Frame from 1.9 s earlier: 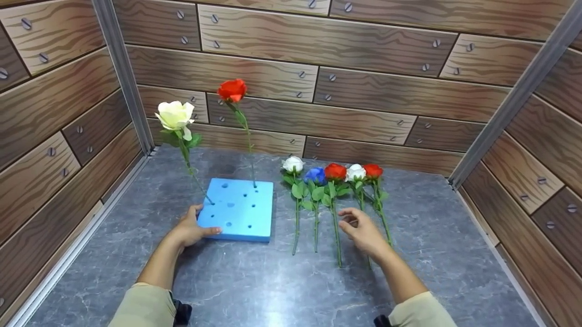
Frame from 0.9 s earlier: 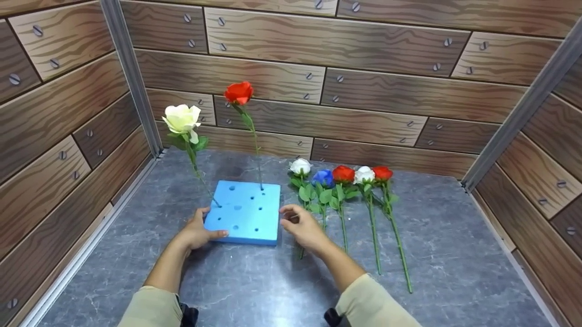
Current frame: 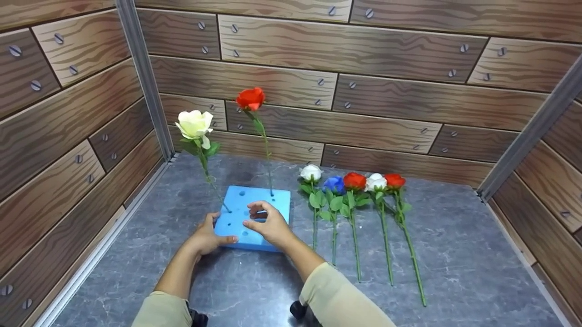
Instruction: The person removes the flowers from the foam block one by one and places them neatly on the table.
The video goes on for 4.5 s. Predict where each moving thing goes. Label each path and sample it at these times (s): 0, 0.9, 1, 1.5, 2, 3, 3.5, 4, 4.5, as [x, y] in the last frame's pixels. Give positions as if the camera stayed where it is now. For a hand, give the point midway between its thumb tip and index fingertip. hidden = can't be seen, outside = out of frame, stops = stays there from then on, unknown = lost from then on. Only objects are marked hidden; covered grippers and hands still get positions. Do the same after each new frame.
large cream rose: [203, 158] [203, 158] [203, 158] [203, 158] [210, 162] [227, 169] [229, 173] [233, 176] [241, 173]
right hand: [256, 217] [237, 206] [237, 207] [235, 208] [234, 210] [236, 206] [237, 204] [239, 204] [242, 201]

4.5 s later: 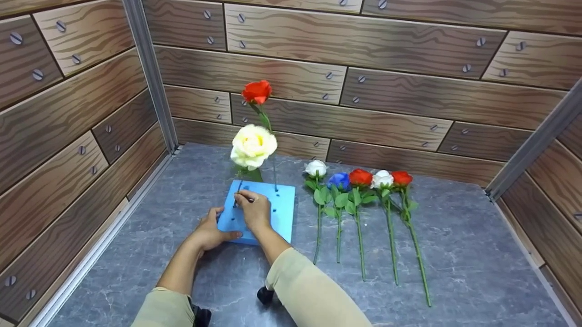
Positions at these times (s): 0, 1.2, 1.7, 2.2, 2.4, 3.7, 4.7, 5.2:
large cream rose: [246, 168] [276, 151] [281, 155] [288, 159] [294, 161] [329, 189] [379, 198] [394, 202]
right hand: [246, 196] [268, 193] [278, 200] [289, 208] [295, 211] [339, 236] [385, 246] [402, 252]

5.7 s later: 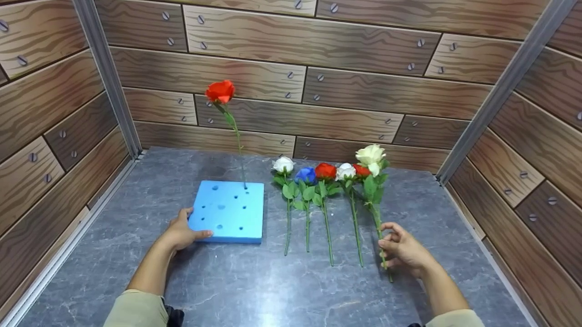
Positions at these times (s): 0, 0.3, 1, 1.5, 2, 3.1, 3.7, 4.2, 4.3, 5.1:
large cream rose: [373, 195] [383, 196] [398, 205] [400, 213] stops
right hand: [382, 238] [391, 239] [407, 247] [415, 248] [413, 249] [413, 249] [412, 248] [413, 240] [411, 238] [368, 222]

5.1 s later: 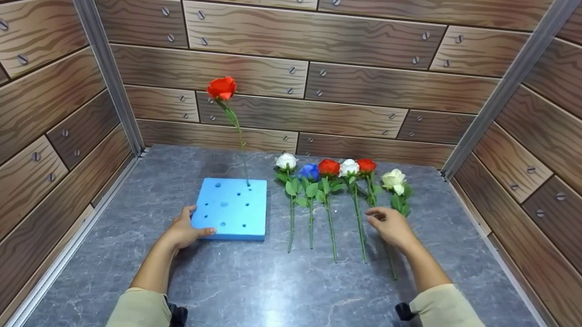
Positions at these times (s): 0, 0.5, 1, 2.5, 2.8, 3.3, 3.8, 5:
large red rose: [238, 126] [238, 126] [238, 126] [238, 126] [238, 126] [239, 127] [226, 140] [243, 142]
right hand: [372, 219] [344, 213] [314, 208] [261, 178] [259, 178] stops

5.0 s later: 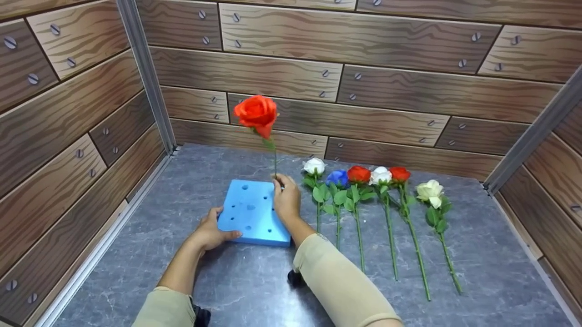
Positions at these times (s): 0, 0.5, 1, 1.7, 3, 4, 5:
large red rose: [272, 145] [297, 131] [307, 133] [326, 134] [349, 145] [363, 172] [416, 191]
right hand: [282, 181] [289, 181] [295, 186] [310, 192] [341, 206] [370, 229] [422, 243]

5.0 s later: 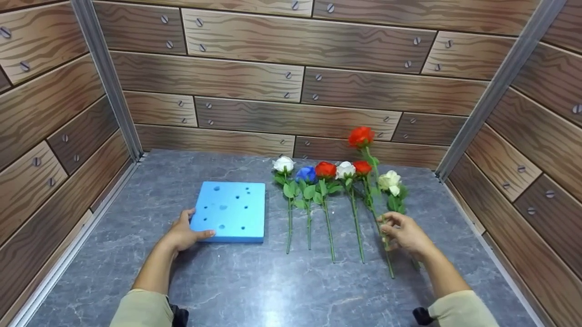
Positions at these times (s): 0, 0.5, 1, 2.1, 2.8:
large red rose: [375, 179] [397, 185] [423, 191] [425, 214] [423, 214]
right hand: [384, 226] [405, 231] [431, 235] [445, 249] [443, 251]

